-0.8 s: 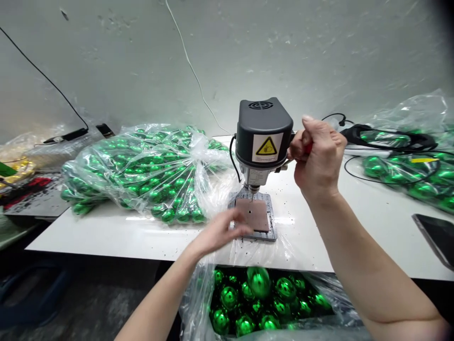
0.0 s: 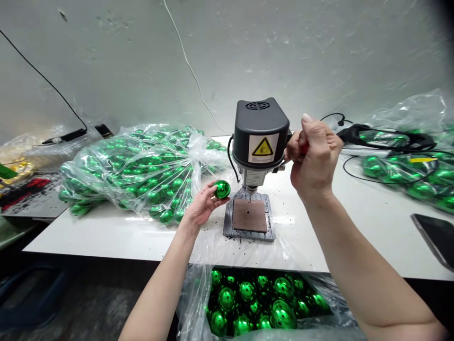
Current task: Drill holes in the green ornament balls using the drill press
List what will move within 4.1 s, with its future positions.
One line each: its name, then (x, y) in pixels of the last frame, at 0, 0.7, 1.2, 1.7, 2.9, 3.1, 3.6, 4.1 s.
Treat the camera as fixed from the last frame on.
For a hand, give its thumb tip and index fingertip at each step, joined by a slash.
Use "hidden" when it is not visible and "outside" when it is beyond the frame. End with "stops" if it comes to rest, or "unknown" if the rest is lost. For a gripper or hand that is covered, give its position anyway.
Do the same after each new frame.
drill press lever with red knob: (301, 149) (302, 148) (302, 150) (302, 152) (296, 167) (301, 151) stops
shiny green ornament ball: (222, 189) (243, 202) (247, 205) (251, 208) (251, 206) (246, 235) (265, 297) (265, 297)
left hand: (218, 185)/(219, 182) (245, 206)/(237, 194) (252, 213)/(247, 197) (257, 216)/(251, 199) (257, 215)/(245, 202) (258, 246)/(247, 225) (219, 193)/(214, 194) (216, 193)/(214, 189)
right hand: (304, 116)/(306, 149) (313, 109)/(306, 146) (313, 108)/(307, 147) (316, 112)/(308, 152) (299, 161)/(303, 190) (301, 116)/(307, 150) (305, 118)/(305, 151) (305, 119)/(305, 151)

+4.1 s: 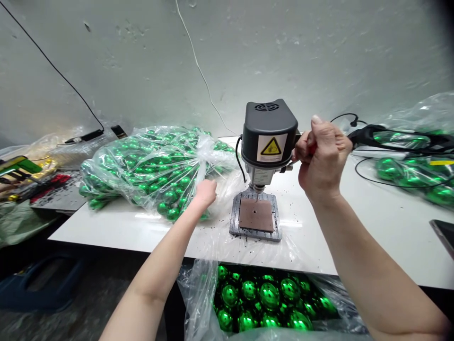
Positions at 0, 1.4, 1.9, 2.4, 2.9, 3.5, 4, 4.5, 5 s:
drill press lever with red knob: (308, 150) (311, 147) (308, 157) (302, 182) (306, 161) (307, 151) (310, 153) stops
shiny green ornament ball: hidden (252, 203) (257, 207) (256, 207) (254, 206) (234, 275) stops
shiny green ornament ball: hidden hidden hidden hidden (230, 179) (222, 179) (242, 191) (255, 200) (261, 204)
left hand: (223, 191)/(221, 187) (258, 210)/(250, 196) (260, 215)/(255, 199) (259, 216)/(254, 199) (259, 215)/(250, 200) (228, 183)/(227, 175) (236, 187)/(235, 182) (254, 206)/(250, 195) (261, 214)/(257, 198)
right hand: (313, 118)/(314, 150) (324, 108)/(316, 147) (316, 123)/(316, 158) (300, 181)/(310, 201) (315, 134)/(313, 171) (314, 120)/(314, 154) (321, 115)/(315, 154) (329, 111)/(316, 151) (325, 112)/(317, 152)

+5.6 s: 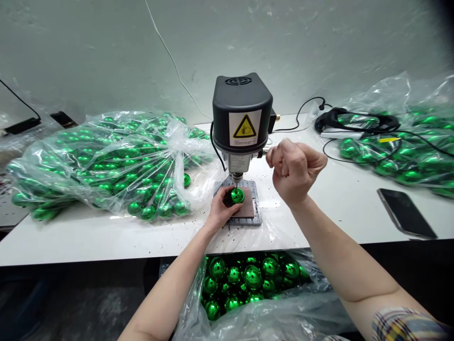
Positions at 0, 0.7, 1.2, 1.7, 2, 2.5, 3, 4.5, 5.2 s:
drill press lever with red knob: (279, 159) (279, 164) (282, 131) (283, 131) (284, 133) (285, 132) (284, 136) (286, 135) (282, 126)
shiny green ornament ball: (237, 196) (237, 195) (216, 307) stops
shiny green ornament ball: (185, 180) (185, 180) (194, 176) (203, 173) (222, 189) (234, 193) (237, 195) (231, 196) (234, 266)
left hand: (242, 204)/(235, 188) (243, 203)/(235, 187) (209, 184)/(208, 187) (201, 171)/(199, 165) (223, 189)/(220, 181) (237, 199)/(231, 186) (243, 202)/(233, 190) (238, 201)/(227, 193) (195, 171)/(194, 164)
right hand: (283, 142)/(290, 174) (276, 159)/(286, 184) (285, 96)/(289, 134) (287, 93)/(289, 131) (287, 95)/(289, 131) (293, 89)/(287, 129) (288, 95)/(291, 136) (288, 93)/(290, 138) (286, 88)/(286, 129)

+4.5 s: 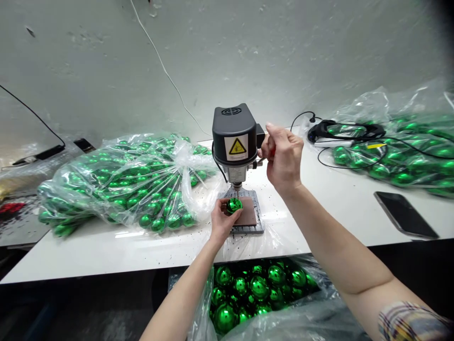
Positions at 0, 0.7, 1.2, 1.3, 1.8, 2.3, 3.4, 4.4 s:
shiny green ornament ball: (234, 206) (239, 274) stops
shiny green ornament ball: hidden (192, 175) (222, 194) (223, 198) (243, 217) hidden (230, 209) (242, 202)
left hand: (241, 210)/(230, 203) (200, 184)/(199, 178) (217, 194)/(217, 191) (219, 198)/(218, 193) (222, 205)/(216, 203) (290, 279)/(296, 264) (222, 205)/(222, 202) (245, 212)/(236, 199)
right hand: (267, 122)/(273, 153) (266, 119)/(271, 147) (272, 113)/(274, 145) (272, 114)/(274, 145) (269, 117)/(273, 144) (287, 122)/(275, 140) (276, 114)/(273, 144) (277, 114)/(273, 146)

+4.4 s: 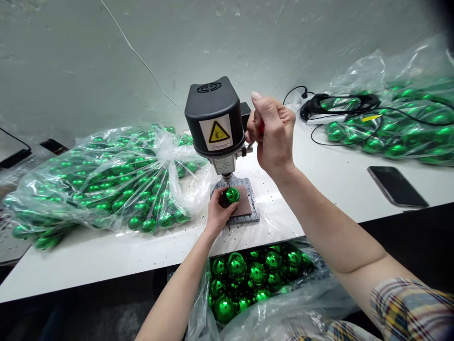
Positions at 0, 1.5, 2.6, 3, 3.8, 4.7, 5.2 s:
drill press lever with red knob: (258, 129) (256, 135) (253, 134) (255, 133) (255, 130) (254, 121) (254, 119)
shiny green ornament ball: (232, 195) (230, 216) (244, 297) stops
shiny green ornament ball: hidden hidden (178, 170) (191, 187) (205, 203) (224, 197) (228, 193)
left hand: (238, 203)/(228, 190) (237, 226)/(226, 214) (188, 180)/(188, 173) (186, 183)/(189, 179) (200, 193)/(209, 198) (231, 203)/(221, 190) (232, 203)/(227, 186)
right hand: (261, 83)/(261, 128) (255, 83)/(261, 135) (250, 97)/(258, 135) (251, 96)/(259, 135) (259, 79)/(261, 130) (255, 71)/(254, 115) (257, 72)/(254, 116)

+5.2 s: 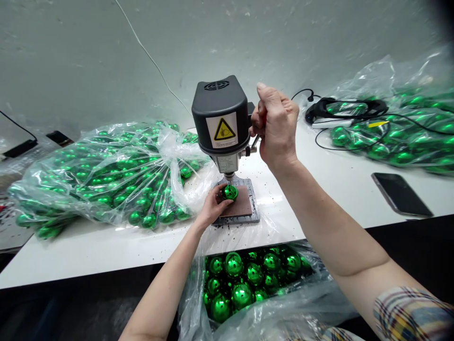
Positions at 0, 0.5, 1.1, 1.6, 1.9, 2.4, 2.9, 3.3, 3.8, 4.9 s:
drill press lever with red knob: (260, 118) (261, 122) (260, 154) (264, 168) (263, 164) (260, 135) (259, 132) (261, 134) (260, 135) (263, 117)
shiny green ornament ball: (230, 192) (233, 194) (233, 194) (233, 195) (233, 194) (235, 226) (229, 244) stops
shiny green ornament ball: (186, 172) (186, 172) (186, 172) (186, 172) (186, 172) (186, 172) (181, 171) (194, 170) (211, 194) (216, 200)
left hand: (233, 202)/(228, 185) (239, 200)/(233, 187) (240, 201)/(230, 189) (239, 201)/(230, 189) (239, 200)/(229, 190) (245, 236)/(234, 218) (194, 176)/(196, 174) (201, 174)/(198, 167) (212, 190)/(213, 188) (209, 192)/(217, 187)
right hand: (266, 71)/(261, 115) (268, 69)/(263, 117) (263, 130)/(270, 165) (257, 170)/(271, 187) (259, 160)/(272, 182) (254, 100)/(266, 134) (256, 101)/(266, 135) (259, 95)/(267, 135) (260, 92)/(267, 133) (259, 74)/(261, 113)

